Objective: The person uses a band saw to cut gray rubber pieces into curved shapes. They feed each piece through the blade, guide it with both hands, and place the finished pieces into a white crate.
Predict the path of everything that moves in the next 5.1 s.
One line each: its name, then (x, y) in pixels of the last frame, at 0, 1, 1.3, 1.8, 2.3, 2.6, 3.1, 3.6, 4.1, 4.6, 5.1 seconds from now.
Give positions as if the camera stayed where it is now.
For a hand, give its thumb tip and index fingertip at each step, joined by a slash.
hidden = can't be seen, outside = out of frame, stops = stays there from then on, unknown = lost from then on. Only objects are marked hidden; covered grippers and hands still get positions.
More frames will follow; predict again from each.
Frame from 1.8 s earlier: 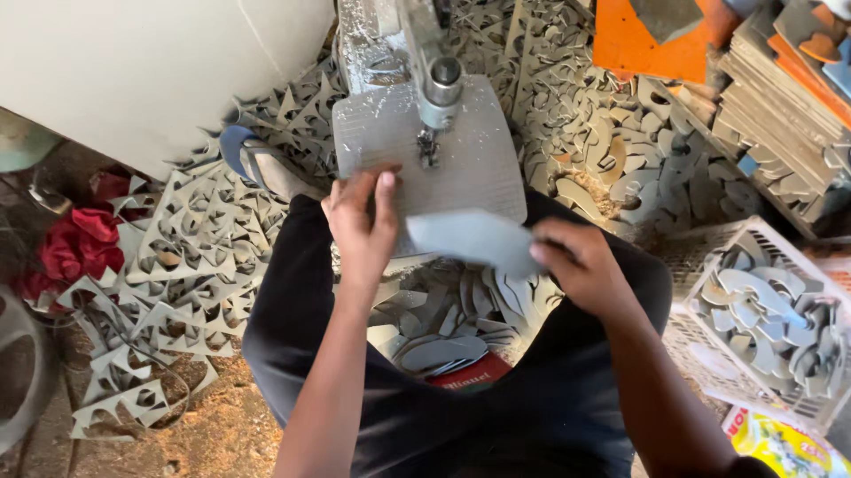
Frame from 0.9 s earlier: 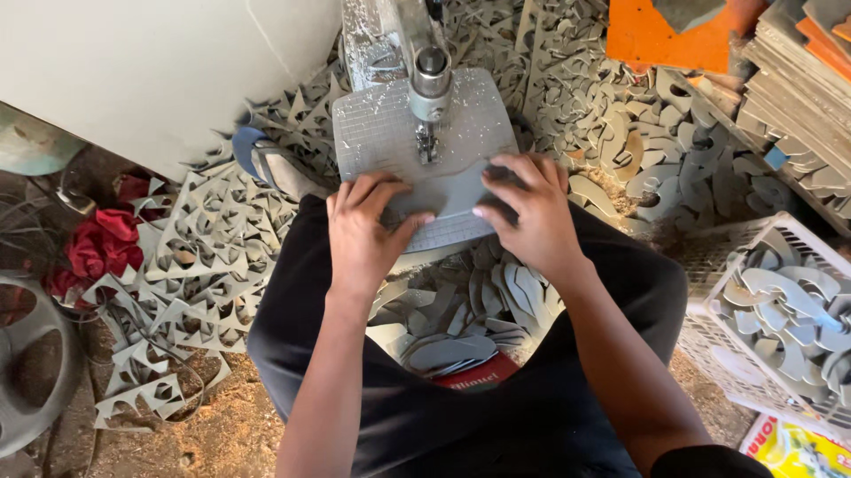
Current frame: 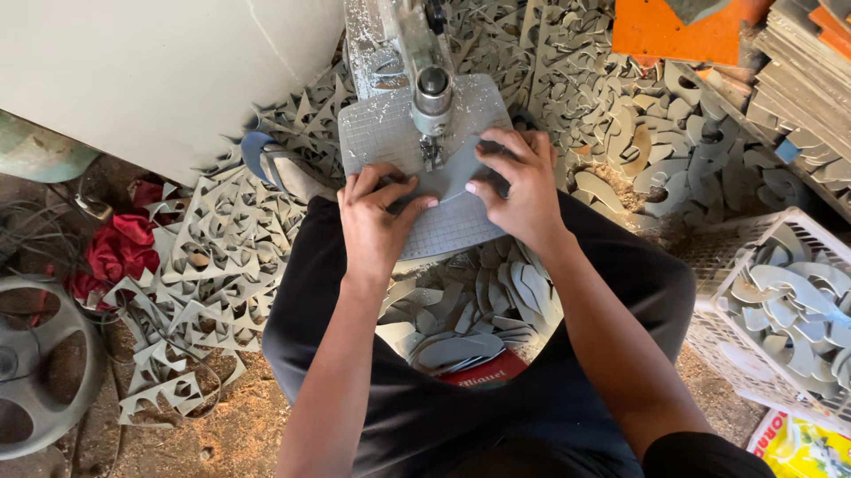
curved gray rubber piece: (445, 178) (452, 171) (440, 172) (436, 169) (441, 177) (441, 181) (434, 175) stops
left hand: (434, 206)/(414, 181) (428, 197)/(413, 171) (416, 195)/(405, 166) (409, 184)/(407, 152) (435, 186)/(393, 144) (431, 188)/(402, 134) (422, 189)/(411, 129) (419, 179)/(414, 124) (411, 160)/(409, 118) (408, 152)/(409, 116) (408, 145)/(403, 108)
right hand: (473, 188)/(479, 159) (467, 186)/(485, 161) (459, 193)/(483, 173) (451, 194)/(477, 174) (462, 200)/(474, 184) (466, 207)/(474, 176) (451, 207)/(469, 177) (440, 205)/(465, 176) (427, 201)/(459, 178) (439, 214)/(457, 180) (430, 211)/(455, 174)

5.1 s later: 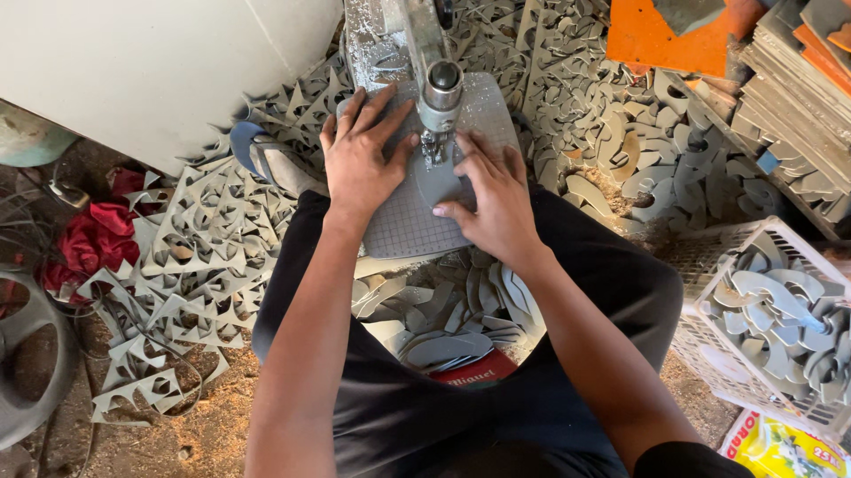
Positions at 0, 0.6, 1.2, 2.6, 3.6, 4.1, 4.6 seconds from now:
curved gray rubber piece: (433, 170) (432, 169) (434, 168) (438, 152) (437, 144) (434, 139) (432, 131)
left hand: (413, 142)/(409, 105) (410, 142)/(407, 104) (409, 142)/(405, 106) (427, 192)/(409, 157) (425, 183)/(411, 152) (423, 177)/(410, 149) (422, 171)/(409, 140)
right hand: (434, 210)/(461, 173) (419, 203)/(453, 173) (411, 200)/(448, 168) (462, 180)/(457, 141) (465, 174)/(460, 134) stops

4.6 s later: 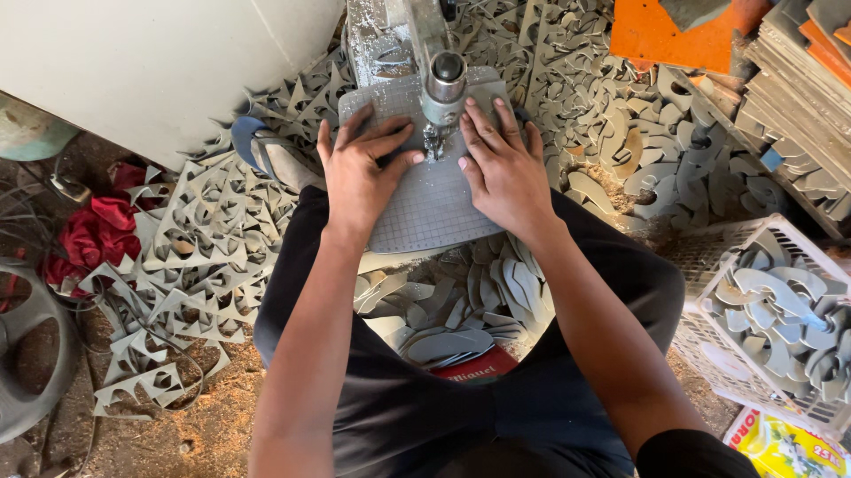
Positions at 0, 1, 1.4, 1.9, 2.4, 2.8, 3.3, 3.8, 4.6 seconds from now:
curved gray rubber piece: (433, 122) (387, 91) (381, 178) (701, 159) hidden hidden hidden hidden hidden
curved gray rubber piece: hidden hidden hidden hidden hidden hidden (459, 260) (437, 191) (499, 188)
left hand: (424, 161)/(411, 130) (398, 128)/(387, 116) (423, 259)/(413, 228) (407, 160)/(402, 138) (406, 147)/(408, 127) (396, 142)/(396, 123) (387, 153)/(389, 132) (387, 150)/(387, 138) (386, 150)/(386, 141)
right hand: (467, 161)/(465, 120) (542, 97)/(575, 41) (434, 260)/(417, 219) (644, 216)/(673, 186) (458, 332)/(437, 305) (434, 312)/(431, 305) (505, 261)/(503, 251) (484, 217)/(476, 207) (520, 192)/(513, 191)

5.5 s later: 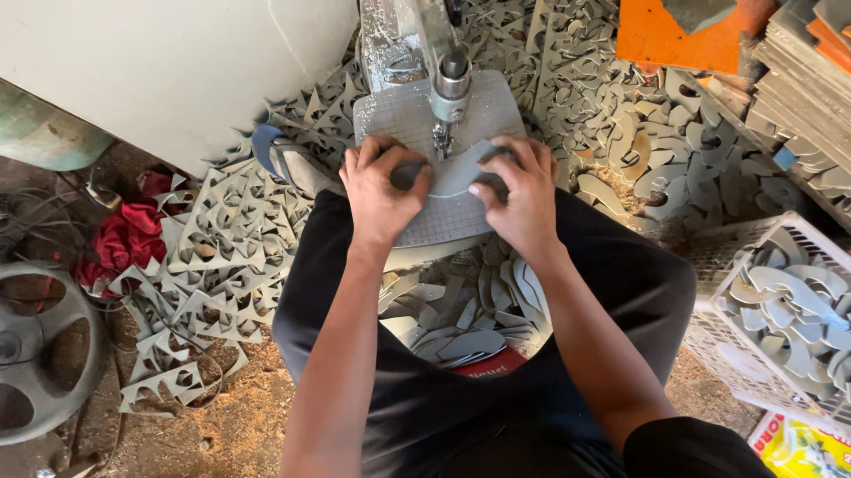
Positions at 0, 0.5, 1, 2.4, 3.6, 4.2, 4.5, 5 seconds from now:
curved gray rubber piece: (452, 175) (460, 169) (457, 168) (454, 164) (448, 162) stops
left hand: (425, 173)/(420, 164) (447, 194)/(427, 161) (445, 192)/(426, 161) (442, 186)/(425, 156) (423, 158)/(360, 124) (421, 141)/(358, 108) (423, 133)/(364, 103) (431, 118)/(369, 87)
right hand: (476, 190)/(485, 168) (484, 183)/(496, 162) (477, 185)/(496, 163) (473, 180)/(491, 154) (482, 180)/(490, 171) (468, 185)/(485, 179) (459, 187)/(477, 181) (477, 205)/(469, 185)

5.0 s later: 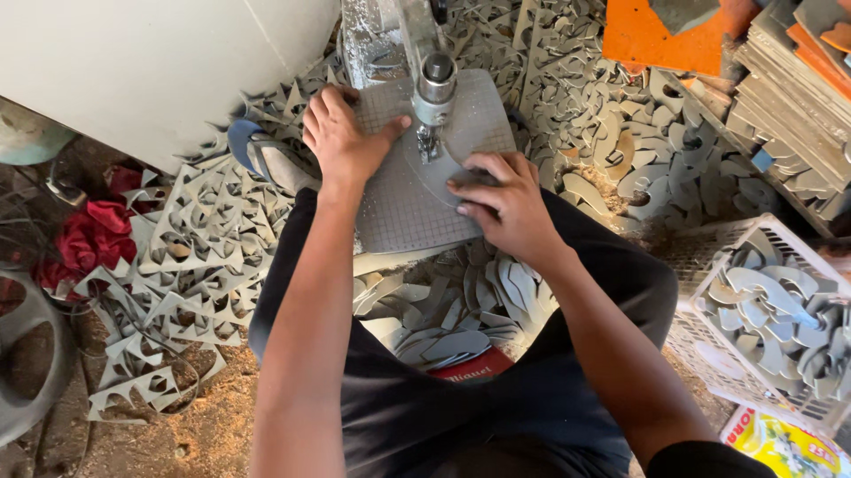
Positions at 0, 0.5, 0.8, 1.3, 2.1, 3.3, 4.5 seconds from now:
curved gray rubber piece: (429, 163) (430, 166) (430, 169) (433, 173) (430, 166) (435, 151) (430, 139)
left hand: (412, 121)/(347, 87) (413, 114)/(348, 84) (406, 116)/(357, 87) (429, 201)/(406, 161) (410, 193)/(405, 154) (399, 169)/(412, 135) (421, 184)/(410, 136)
right hand: (459, 213)/(451, 193) (448, 210)/(461, 167) (446, 211)/(467, 173) (439, 212)/(464, 144) (420, 207)/(451, 139) (411, 192)/(452, 147) (453, 172)/(454, 143)

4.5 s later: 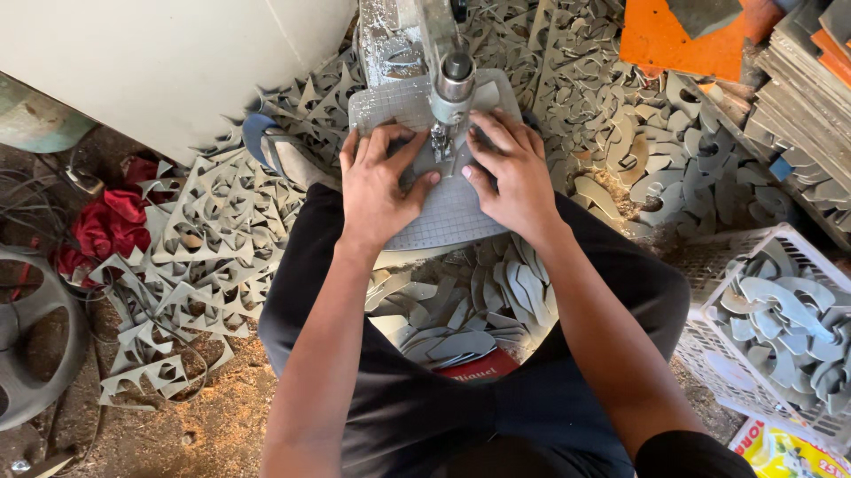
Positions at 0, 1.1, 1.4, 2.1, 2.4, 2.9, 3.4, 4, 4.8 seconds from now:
curved gray rubber piece: (447, 137) (445, 130) (447, 129) (447, 121) (447, 117) (406, 90) (403, 175) (525, 231) hidden
left hand: (436, 181)/(427, 134) (430, 170)/(430, 134) (430, 172)/(432, 135) (429, 164)/(434, 127) (429, 159)/(432, 124) (408, 123)/(397, 97) (430, 248)/(406, 220) (407, 193)/(398, 166) (420, 194)/(420, 178)
right hand: (468, 170)/(470, 141) (469, 172)/(471, 139) (469, 174)/(472, 142) (470, 172)/(475, 141) (469, 170)/(474, 134) (471, 169)/(468, 139) (493, 221)/(495, 174) (572, 291)/(558, 279) (560, 262)/(561, 238)

